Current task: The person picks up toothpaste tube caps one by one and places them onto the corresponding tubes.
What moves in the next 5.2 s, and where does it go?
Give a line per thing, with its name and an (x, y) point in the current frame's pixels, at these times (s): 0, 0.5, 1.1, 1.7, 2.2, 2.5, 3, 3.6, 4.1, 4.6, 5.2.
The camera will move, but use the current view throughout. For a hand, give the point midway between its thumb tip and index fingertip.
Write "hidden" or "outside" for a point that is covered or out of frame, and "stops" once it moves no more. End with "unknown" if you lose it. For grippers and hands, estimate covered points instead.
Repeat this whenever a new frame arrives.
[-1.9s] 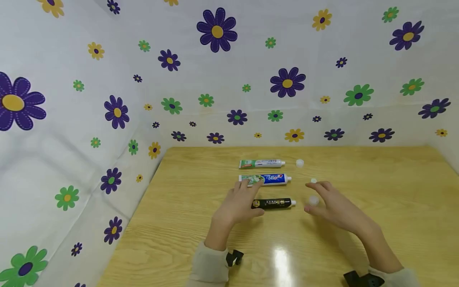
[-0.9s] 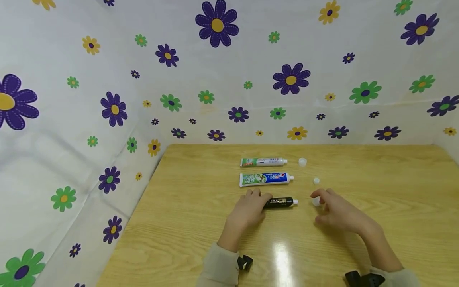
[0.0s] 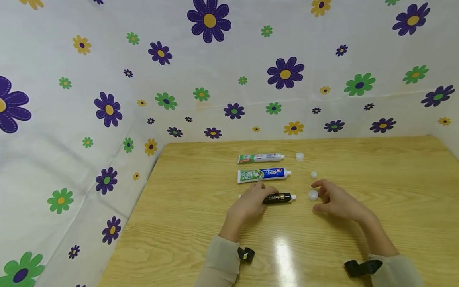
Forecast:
black toothpaste tube: (270, 199) (269, 199) (267, 187) (268, 178) (270, 179) (271, 180) (270, 182) stops
large white cap: (313, 195) (312, 195) (310, 181) (308, 176) (306, 176) (306, 177) (305, 178) stops
left hand: (262, 194) (262, 196) (260, 184) (263, 175) (265, 176) (265, 177) (265, 179) stops
right hand: (299, 194) (296, 192) (295, 180) (292, 175) (292, 175) (292, 176) (291, 177) (289, 180) stops

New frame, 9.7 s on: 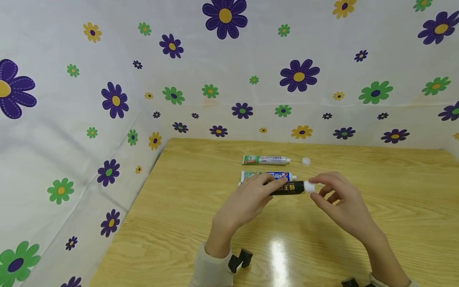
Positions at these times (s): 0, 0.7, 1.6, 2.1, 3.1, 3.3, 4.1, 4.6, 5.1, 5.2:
large white cap: (310, 187) (309, 184) (307, 174) (305, 176) (307, 178) (303, 178) (306, 177) (307, 178) (306, 174) (305, 174)
right hand: (298, 187) (298, 185) (294, 173) (292, 175) (295, 174) (292, 176) (294, 174) stops

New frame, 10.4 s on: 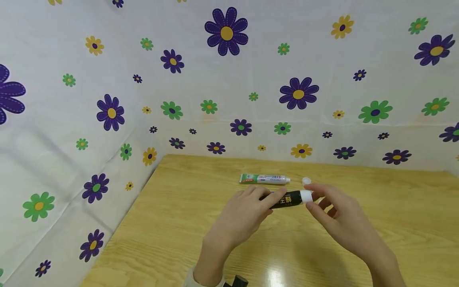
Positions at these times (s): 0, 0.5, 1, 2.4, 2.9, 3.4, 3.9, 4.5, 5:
black toothpaste tube: (274, 203) (275, 201) (276, 202) (276, 202) (276, 202) (273, 200) (274, 199) (281, 198) (284, 193)
large white cap: (306, 196) (307, 195) (308, 196) (308, 197) (308, 197) (305, 197) (309, 193) (323, 189) (324, 186)
left hand: (270, 198) (271, 198) (271, 199) (271, 199) (272, 201) (268, 199) (272, 196) (250, 201) (250, 196)
right hand: (292, 193) (293, 193) (295, 193) (295, 197) (295, 195) (292, 195) (295, 189) (309, 189) (310, 183)

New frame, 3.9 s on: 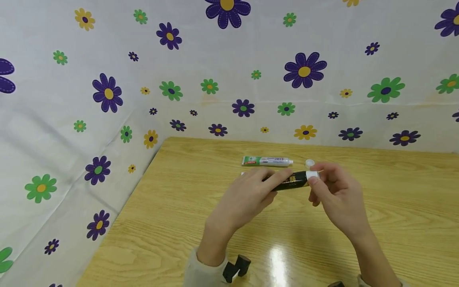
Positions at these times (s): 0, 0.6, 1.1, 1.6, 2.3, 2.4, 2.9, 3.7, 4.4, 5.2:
black toothpaste tube: (276, 183) (284, 181) (286, 177) (284, 182) (282, 203) stops
large white cap: (312, 177) (327, 173) (328, 170) (324, 178) (316, 206) stops
left hand: (274, 180) (251, 185) (251, 180) (254, 182) (254, 193) (254, 194) (251, 197) (252, 193) (253, 187) (240, 176)
right hand: (298, 173) (312, 173) (314, 167) (306, 176) (299, 204) (299, 206) (299, 208) (301, 204) (315, 182) (309, 183)

